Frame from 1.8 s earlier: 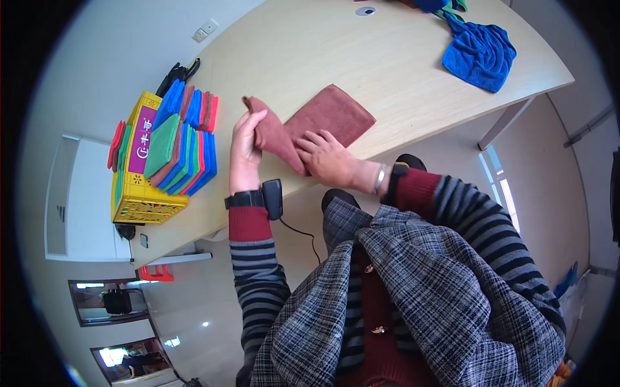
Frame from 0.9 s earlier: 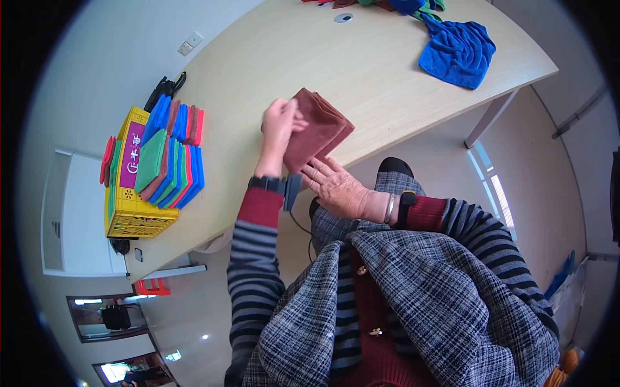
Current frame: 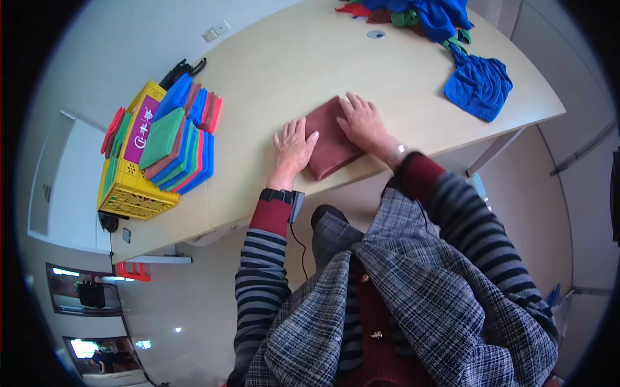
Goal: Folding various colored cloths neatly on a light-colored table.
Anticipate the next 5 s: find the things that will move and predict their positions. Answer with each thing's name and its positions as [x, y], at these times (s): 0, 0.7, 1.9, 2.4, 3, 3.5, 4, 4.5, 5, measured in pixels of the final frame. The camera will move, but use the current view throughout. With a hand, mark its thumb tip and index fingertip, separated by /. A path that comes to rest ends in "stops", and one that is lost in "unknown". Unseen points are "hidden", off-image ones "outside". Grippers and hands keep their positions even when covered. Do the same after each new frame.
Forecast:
reddish-brown cloth: [329, 137] [315, 146] [320, 147] [317, 143] [318, 146] [315, 148] [316, 143] [315, 146] [319, 142]
left hand: [316, 133]/[301, 116] [300, 146]/[288, 135] [307, 142]/[292, 128] [299, 150]/[285, 136] [308, 149]/[296, 134] [285, 167]/[269, 155] [312, 169]/[297, 153] [305, 172]/[292, 157] [312, 144]/[303, 128]
right hand: [340, 116]/[341, 97] [315, 137]/[313, 125] [333, 132]/[337, 111] [309, 147]/[306, 127] [318, 135]/[316, 116] [334, 129]/[334, 109] [307, 162]/[303, 140] [344, 148]/[343, 125] [314, 143]/[310, 121]

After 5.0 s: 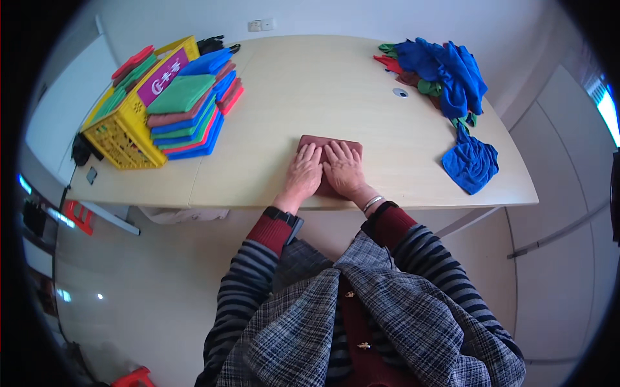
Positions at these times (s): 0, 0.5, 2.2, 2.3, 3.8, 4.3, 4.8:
left hand: [322, 164]/[319, 147] [321, 168]/[317, 149] [315, 171]/[301, 153] [313, 171]/[298, 154] unknown
right hand: [324, 164]/[328, 144] [331, 154]/[338, 138] [335, 155]/[340, 139] [337, 156]/[342, 140] [318, 163]/[323, 146] stops

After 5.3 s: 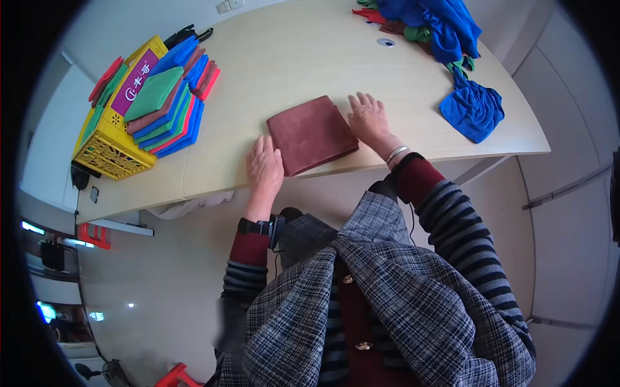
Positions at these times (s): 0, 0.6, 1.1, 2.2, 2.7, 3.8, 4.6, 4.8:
reddish-brown cloth: [312, 134] [308, 135] [312, 133] [310, 125] [296, 126] [318, 117] [308, 119] [304, 121]
left hand: [279, 148]/[267, 134] [293, 134]/[286, 116] [286, 126]/[273, 114] [304, 126]/[294, 107] [294, 129]/[280, 114] [310, 117]/[298, 104] [299, 137]/[286, 120] [299, 143]/[286, 124]
right hand: [344, 110]/[347, 96] [315, 121]/[315, 103] [344, 132]/[348, 122] [317, 110]/[326, 92] [330, 120]/[331, 95] [331, 107]/[329, 91] [296, 124]/[293, 105] [297, 123]/[296, 105]

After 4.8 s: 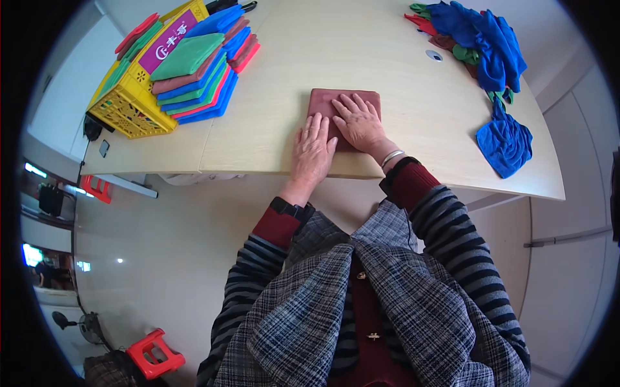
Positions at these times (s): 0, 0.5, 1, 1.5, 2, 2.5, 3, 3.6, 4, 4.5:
left hand: [334, 140]/[325, 118] [323, 136]/[315, 118] [336, 114]/[333, 96] [342, 116]/[334, 96] [318, 125]/[306, 109] [326, 134]/[318, 114] [324, 132]/[317, 114] [327, 119]/[321, 102] [326, 124]/[318, 107] [327, 116]/[321, 98]
right hand: [336, 120]/[337, 101] [357, 119]/[365, 102] [344, 112]/[349, 97] [354, 109]/[359, 93] [377, 122]/[383, 109] [334, 129]/[335, 107] [356, 133]/[363, 111] [331, 120]/[331, 104] [337, 115]/[346, 97] [366, 115]/[379, 98]

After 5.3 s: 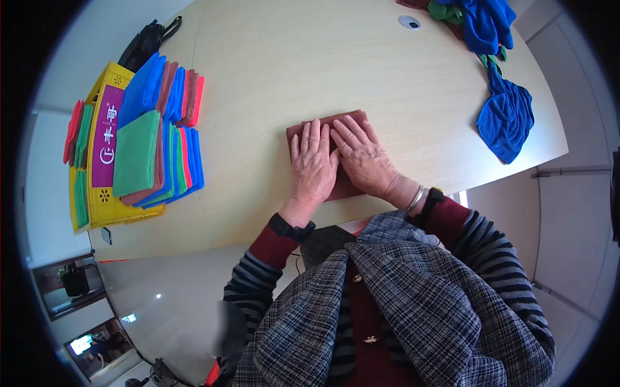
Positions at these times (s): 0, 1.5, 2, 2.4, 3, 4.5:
reddish-brown cloth: [332, 157] [339, 154] [338, 154] [336, 156] [331, 156] [304, 161]
left hand: [338, 151]/[326, 124] [340, 161]/[330, 132] [339, 161]/[329, 132] [338, 161]/[328, 132] [329, 157]/[322, 128] [273, 164]/[264, 158]
right hand: [341, 158]/[336, 129] [340, 160]/[342, 132] [338, 160]/[341, 132] [337, 161]/[340, 132] [338, 157]/[337, 128] [280, 165]/[275, 149]

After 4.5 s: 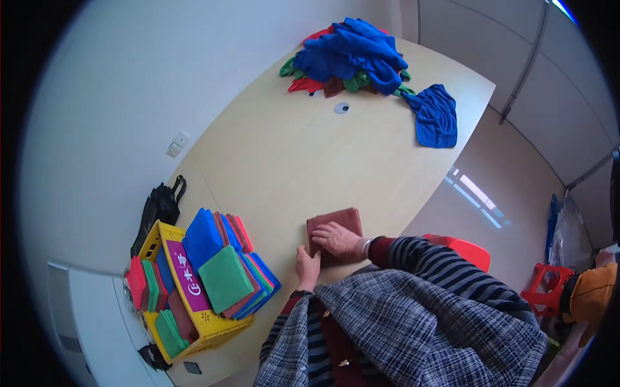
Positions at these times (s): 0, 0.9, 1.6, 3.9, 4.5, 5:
left hand: [318, 249]/[310, 249] [353, 269]/[360, 254] [352, 267]/[361, 255] [332, 239]/[321, 226] [327, 269]/[313, 255] [325, 277]/[313, 263]
right hand: [324, 245]/[315, 238] [326, 243]/[311, 236] [324, 243]/[309, 237] [331, 234]/[325, 215] [332, 249]/[323, 232] [324, 254]/[315, 238]

